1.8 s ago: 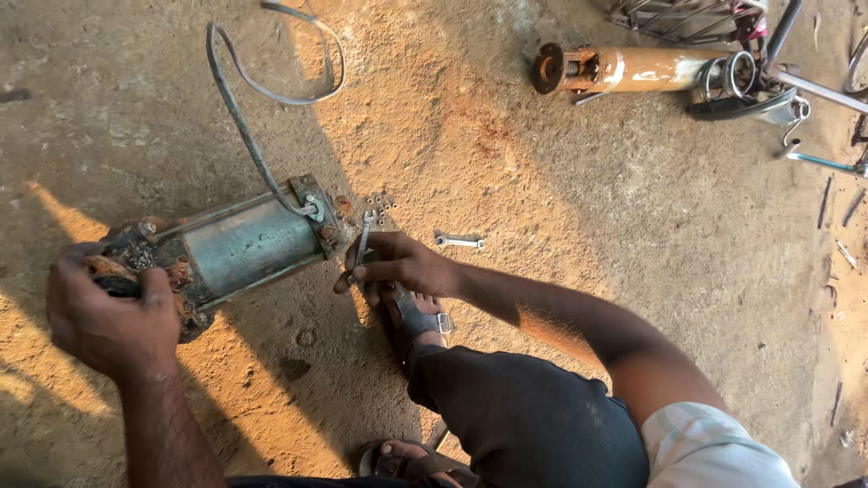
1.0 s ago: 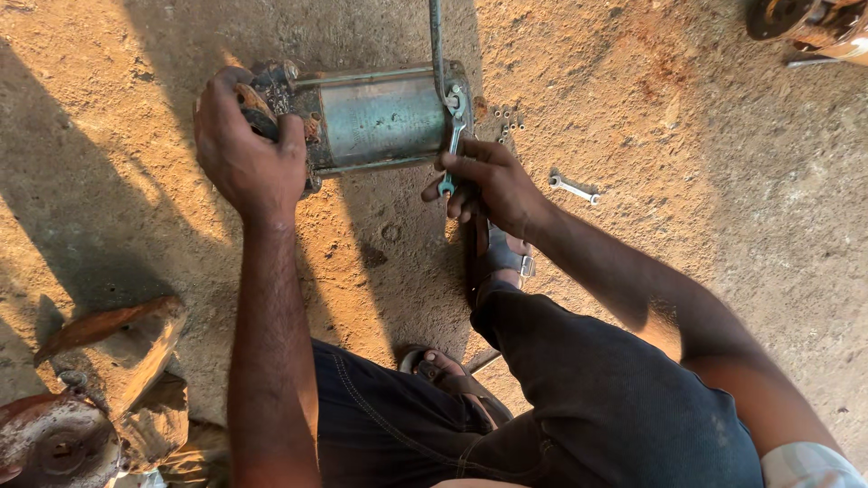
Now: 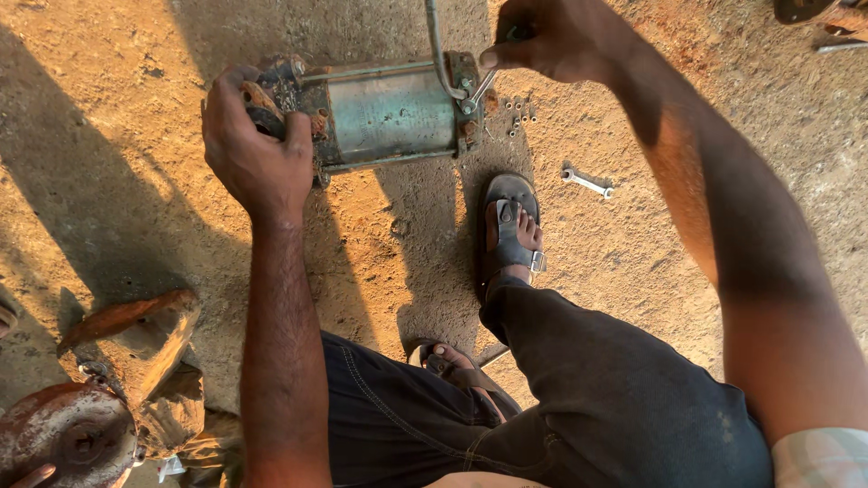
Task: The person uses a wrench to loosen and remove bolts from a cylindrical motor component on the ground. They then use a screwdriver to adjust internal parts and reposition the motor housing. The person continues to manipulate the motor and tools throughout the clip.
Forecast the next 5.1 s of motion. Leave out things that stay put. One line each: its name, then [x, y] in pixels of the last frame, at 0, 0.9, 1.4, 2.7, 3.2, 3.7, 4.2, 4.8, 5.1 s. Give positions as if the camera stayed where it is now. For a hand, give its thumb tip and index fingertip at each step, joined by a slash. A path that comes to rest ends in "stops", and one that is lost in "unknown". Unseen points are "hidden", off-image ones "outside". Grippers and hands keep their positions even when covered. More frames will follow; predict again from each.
small steel open-ended wrench: [486, 81] [457, 148] [447, 142] hidden [482, 145] [470, 148] [492, 84] [524, 54] hidden
right hand: [487, 63]/[510, 57] [460, 145]/[443, 143] [449, 140]/[433, 147] [430, 108]/[429, 105] [482, 157]/[468, 161] [468, 161]/[456, 177] [511, 42]/[516, 55] [522, 65]/[515, 49] [481, 109]/[490, 118]

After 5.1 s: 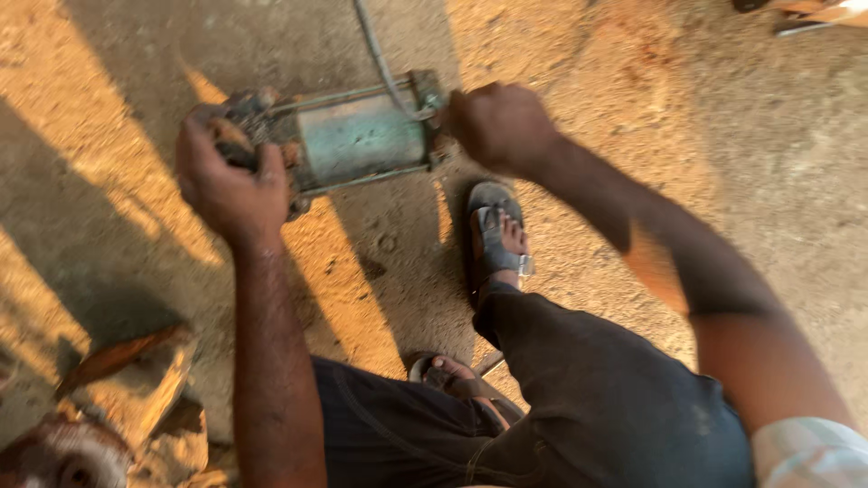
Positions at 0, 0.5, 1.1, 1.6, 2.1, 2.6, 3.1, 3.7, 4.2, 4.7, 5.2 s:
teal cylindrical motor with cable: [336, 140] [316, 137] [343, 135] [345, 132] [348, 133] [339, 132] [336, 135] [339, 137] [334, 139] [340, 139] [341, 138]
small steel open-ended wrench: hidden hidden hidden hidden hidden hidden hidden hidden hidden [544, 81] [474, 80]
left hand: [257, 148]/[217, 114] [241, 156]/[213, 126] [277, 137]/[229, 107] [284, 130]/[233, 99] [290, 127]/[236, 109] [271, 131]/[228, 102] [264, 130]/[225, 104] [272, 137]/[226, 109] [249, 157]/[222, 119] [254, 152]/[223, 121] [253, 154]/[218, 114]
right hand: [456, 121]/[466, 129] [431, 116]/[439, 141] [426, 122]/[445, 122] [424, 115]/[447, 114] [429, 115]/[445, 112] [423, 113]/[440, 107] [422, 116]/[434, 111] [439, 108]/[442, 100] [519, 139]/[521, 133] [538, 80]/[537, 87] [495, 64]/[482, 70]

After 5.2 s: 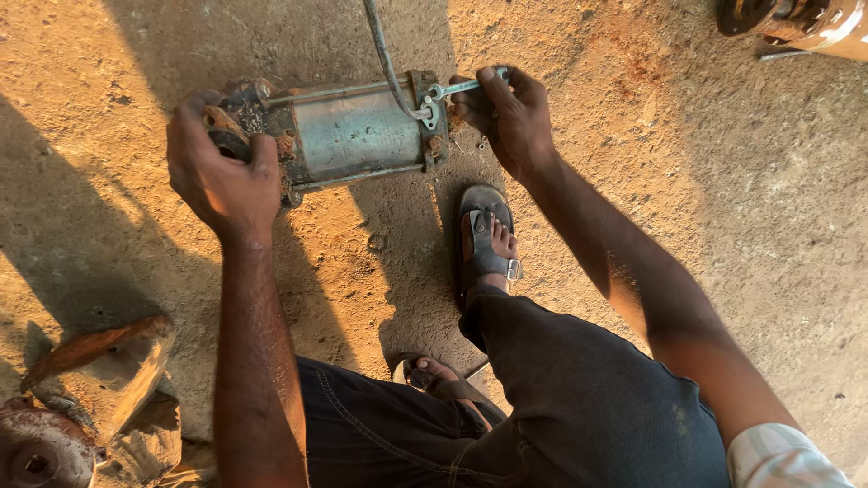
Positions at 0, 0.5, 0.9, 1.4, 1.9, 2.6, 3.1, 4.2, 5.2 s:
small steel open-ended wrench: [469, 84] [469, 106] [454, 108] [447, 64] hidden hidden hidden hidden hidden
left hand: [244, 145]/[210, 103] [248, 141]/[216, 105] [250, 146]/[215, 101] [290, 137]/[229, 109] [287, 129]/[238, 103] [290, 119]/[238, 85] [287, 121]/[240, 91] [288, 126]/[241, 92] [290, 121]/[229, 90]
right hand: [491, 70]/[478, 75] [480, 101]/[474, 114] [463, 104]/[471, 121] [440, 33]/[448, 33] [349, 110]/[360, 89] [369, 62]/[377, 54] [376, 77]/[371, 56] [413, 52]/[410, 65] [393, 54]/[379, 43]

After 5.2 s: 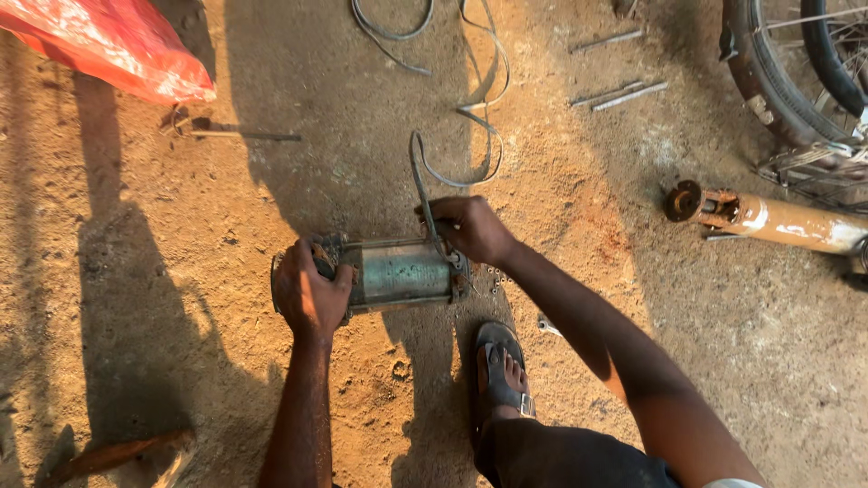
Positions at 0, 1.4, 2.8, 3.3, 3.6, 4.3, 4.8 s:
small steel open-ended wrench: hidden [478, 251] [419, 259] [488, 242] [484, 253] [484, 242] [484, 235]
left hand: [343, 264]/[304, 240] [327, 276]/[303, 244] [335, 274]/[311, 245] [331, 273]/[307, 242] stops
right hand: [430, 222]/[421, 215] [476, 245]/[480, 247] [412, 266]/[408, 268] [502, 221]/[494, 221] [502, 243]/[498, 244] [401, 244]/[404, 244] [500, 211]/[494, 211]

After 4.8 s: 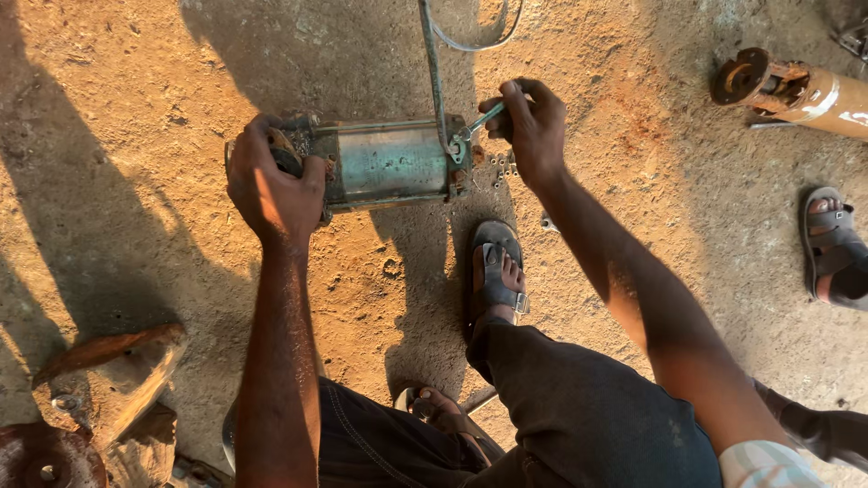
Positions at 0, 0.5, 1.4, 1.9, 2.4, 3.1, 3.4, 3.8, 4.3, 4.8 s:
small steel open-ended wrench: [488, 115] [488, 148] [472, 95] [484, 142] [483, 139] [482, 135] [480, 120] [482, 126] [484, 134] [460, 106]
right hand: [510, 83]/[502, 84] [506, 146]/[498, 143] [492, 56]/[485, 55] [506, 140]/[497, 134] [379, 134]/[376, 139] [515, 125]/[513, 122] [507, 92]/[508, 85] [414, 54]/[400, 54] [522, 117]/[517, 119] [466, 67]/[462, 60]

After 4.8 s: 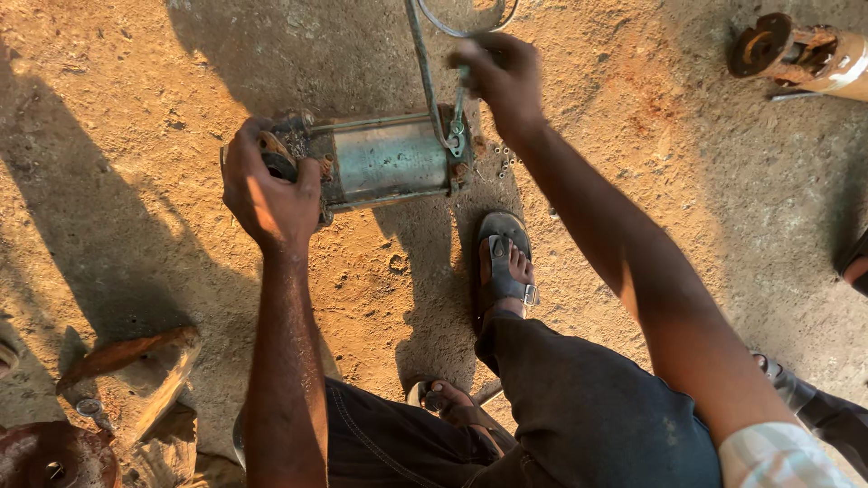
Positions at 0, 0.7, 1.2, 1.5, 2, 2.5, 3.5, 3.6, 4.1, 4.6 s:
teal cylindrical motor with cable: [369, 159] [364, 160] [365, 160] [366, 159] [367, 159] [364, 158] [362, 160] [361, 158] [345, 160] [346, 160]
small steel open-ended wrench: [461, 95] [493, 97] [486, 132] [445, 98] [483, 87] [480, 127] hidden hidden hidden hidden
left hand: [298, 166]/[263, 127] [293, 166]/[262, 127] [291, 164]/[260, 127] [292, 163]/[260, 127] [293, 166]/[261, 126] [289, 162]/[259, 125] [290, 161]/[257, 124] [292, 156]/[260, 122] [269, 165]/[251, 134] [269, 170]/[252, 136]
right hand: [465, 53]/[461, 46] [524, 78]/[515, 78] [518, 135]/[515, 125] [437, 62]/[428, 48] [516, 47]/[510, 47] [518, 124]/[510, 122] [443, 115]/[469, 113] [443, 127]/[461, 113] [429, 123]/[438, 121] [439, 134]/[437, 122]

